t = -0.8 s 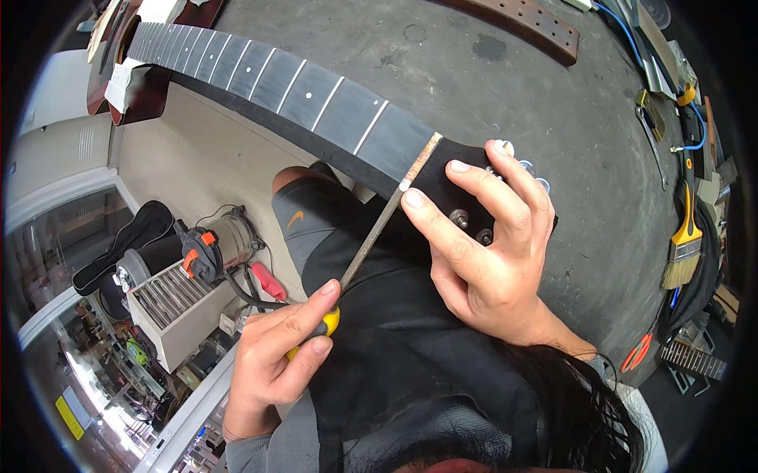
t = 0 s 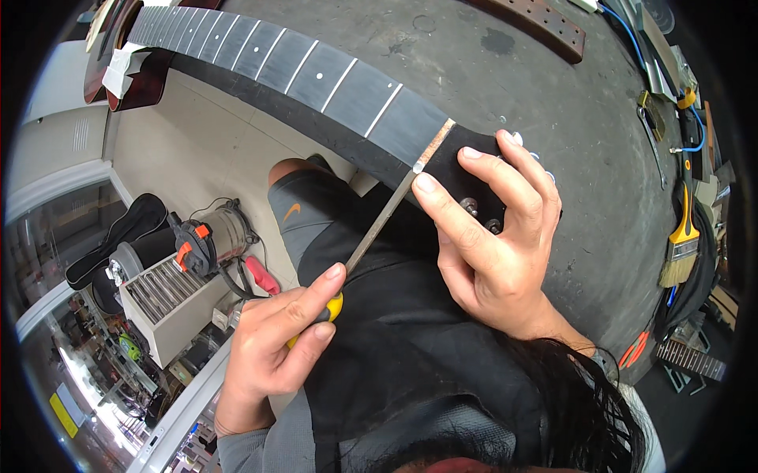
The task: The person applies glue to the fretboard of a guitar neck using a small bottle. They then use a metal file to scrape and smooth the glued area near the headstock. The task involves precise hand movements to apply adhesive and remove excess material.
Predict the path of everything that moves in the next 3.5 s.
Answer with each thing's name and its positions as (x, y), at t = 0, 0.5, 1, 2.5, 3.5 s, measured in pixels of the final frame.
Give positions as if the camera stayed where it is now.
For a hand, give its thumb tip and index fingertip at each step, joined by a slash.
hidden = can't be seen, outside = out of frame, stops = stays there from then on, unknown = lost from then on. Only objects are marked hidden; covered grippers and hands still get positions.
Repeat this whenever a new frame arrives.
metal file with yellow and black handle: (358, 255) (360, 252) (364, 248) (371, 238) (375, 231)
left hand: (329, 329)/(339, 266) (331, 322)/(343, 263) (335, 316)/(346, 254) (335, 320)/(350, 252) (335, 318)/(354, 248)

